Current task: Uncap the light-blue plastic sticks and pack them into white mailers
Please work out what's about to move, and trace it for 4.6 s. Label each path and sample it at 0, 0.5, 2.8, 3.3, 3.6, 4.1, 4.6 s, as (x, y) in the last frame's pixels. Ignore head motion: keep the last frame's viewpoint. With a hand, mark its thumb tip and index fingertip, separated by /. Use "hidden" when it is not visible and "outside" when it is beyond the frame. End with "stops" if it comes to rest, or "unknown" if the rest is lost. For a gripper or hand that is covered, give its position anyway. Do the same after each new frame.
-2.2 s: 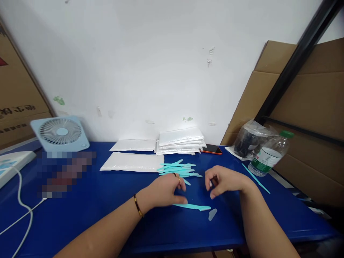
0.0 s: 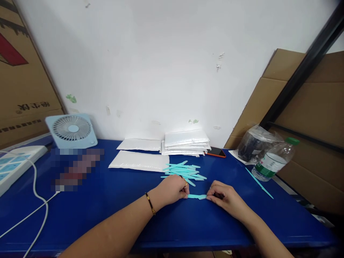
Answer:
light-blue plastic stick: (190, 196) (181, 191) hidden hidden hidden hidden hidden
bunch of light-blue plastic sticks: (184, 171) (191, 176) (200, 187) (215, 192) (232, 221) (242, 195) (213, 185)
white bubble mailer: (140, 161) (140, 161) (140, 161) (140, 161) (140, 161) (141, 162) (159, 173)
left hand: (187, 197)/(188, 198) (194, 191)/(187, 168) (206, 203)/(199, 206) (205, 207)/(206, 201) (234, 250)/(212, 242) (150, 174)/(155, 161) (177, 176)/(176, 160)
right hand: (209, 196)/(210, 199) (197, 197)/(194, 165) (198, 189)/(197, 169) (203, 185)/(198, 192) outside/(220, 243) (239, 179)/(236, 179) (201, 180)/(201, 180)

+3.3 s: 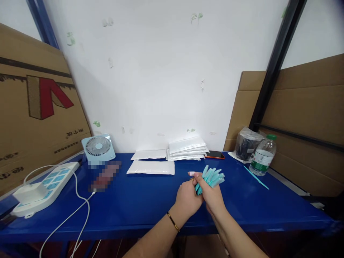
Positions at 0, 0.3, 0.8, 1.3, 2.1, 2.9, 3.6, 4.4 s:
bunch of light-blue plastic sticks: (209, 181) (216, 192) (226, 179) (206, 175) (211, 159) hidden hidden hidden
white bubble mailer: (151, 168) (151, 168) (152, 168) (167, 172) (177, 176) (171, 164) (173, 187) (150, 151)
left hand: (202, 192)/(203, 188) (220, 213)/(206, 211) (160, 176)/(163, 166) (179, 171)/(178, 161) (189, 179)/(190, 160) (181, 167)/(163, 145) (181, 163)/(182, 163) (136, 151)/(137, 153)
right hand: (197, 174)/(195, 180) (222, 212)/(206, 203) (222, 168)/(220, 168) (196, 172)/(197, 173) (205, 151)/(199, 152) (178, 145)/(177, 140) (186, 168)/(176, 159) unknown

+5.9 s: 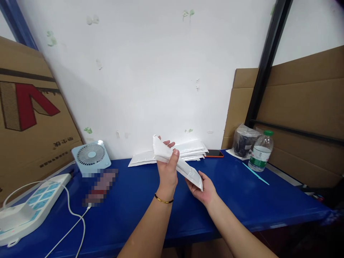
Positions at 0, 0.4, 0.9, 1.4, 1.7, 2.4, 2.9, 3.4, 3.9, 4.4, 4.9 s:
white bubble mailer: (177, 163) (162, 163) (148, 160) (146, 159) (149, 159) (143, 182) stops
bunch of light-blue plastic sticks: hidden (196, 176) (188, 179) stops
left hand: (177, 150)/(160, 139) (158, 152)/(145, 143) (145, 152)/(133, 143) (121, 152)/(126, 147) (130, 160)/(139, 154) (150, 187)/(155, 183) (187, 168)/(186, 170) (183, 173)/(182, 172) (178, 168)/(178, 170) (183, 176)/(181, 176) (185, 177)/(182, 175)
right hand: (196, 171)/(192, 169) (196, 165)/(197, 171) (196, 166)/(196, 172) (197, 166)/(196, 169) (198, 167)/(197, 169) (201, 174)/(201, 172) (200, 167)/(200, 168) (200, 171)/(200, 171) (202, 168)/(204, 168) (195, 175)/(196, 175) (201, 175)/(203, 174)

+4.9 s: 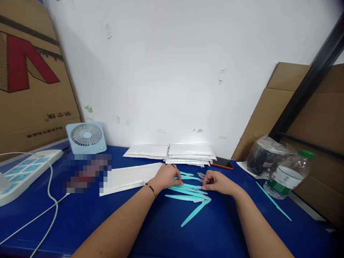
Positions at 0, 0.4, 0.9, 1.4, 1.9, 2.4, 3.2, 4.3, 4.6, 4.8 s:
left hand: (183, 183)/(180, 181) (179, 175)/(176, 173) (181, 185)/(179, 184) (177, 178)/(176, 178) (181, 185)/(178, 185) (186, 191)/(182, 188) (182, 189)/(179, 188) (185, 194)/(181, 188) (184, 194)/(181, 193) (184, 195)/(181, 193)
right hand: (203, 186)/(206, 185) (208, 178)/(210, 178) (199, 184)/(199, 181) (201, 181)/(203, 182) (195, 187)/(195, 187) (205, 192)/(206, 189) (208, 195)/(209, 193) (208, 181)/(209, 182) (205, 193)/(206, 190) (205, 195)/(205, 190)

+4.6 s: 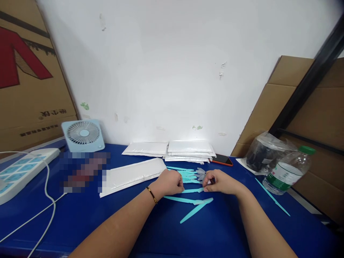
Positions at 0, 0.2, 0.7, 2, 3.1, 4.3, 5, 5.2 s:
light-blue plastic stick: (196, 210) (196, 210) (196, 210) (190, 195) stops
left hand: (184, 191)/(181, 190) (184, 193)/(181, 191) (182, 201)/(179, 194) (185, 196)/(183, 195) (190, 184)/(184, 171) (185, 179)/(183, 178) (180, 172)/(179, 174) (181, 173)/(180, 174)
right hand: (205, 191)/(205, 187) (205, 192)/(204, 187) (206, 184)/(206, 183) (208, 202)/(208, 198) (202, 171)/(199, 172) (199, 175)/(197, 175) (202, 171)/(199, 172) (199, 173)/(196, 173)

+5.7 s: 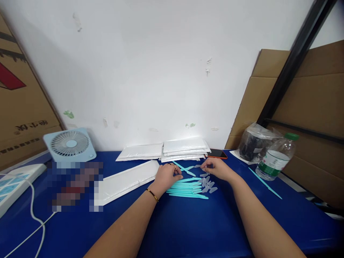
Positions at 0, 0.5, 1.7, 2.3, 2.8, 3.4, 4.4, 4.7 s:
left hand: (182, 177)/(180, 175) (180, 176)/(179, 177) (181, 172)/(180, 175) (178, 167)/(177, 175) (179, 173)/(178, 171) (178, 172)/(177, 177) (179, 170)/(178, 173) (182, 177)/(181, 172)
right hand: (203, 169)/(200, 168) (198, 174)/(197, 175) (200, 163)/(199, 163) (198, 165)/(194, 165) (198, 165)/(194, 164) (204, 170)/(202, 171) (195, 171)/(190, 171) (198, 170)/(195, 168)

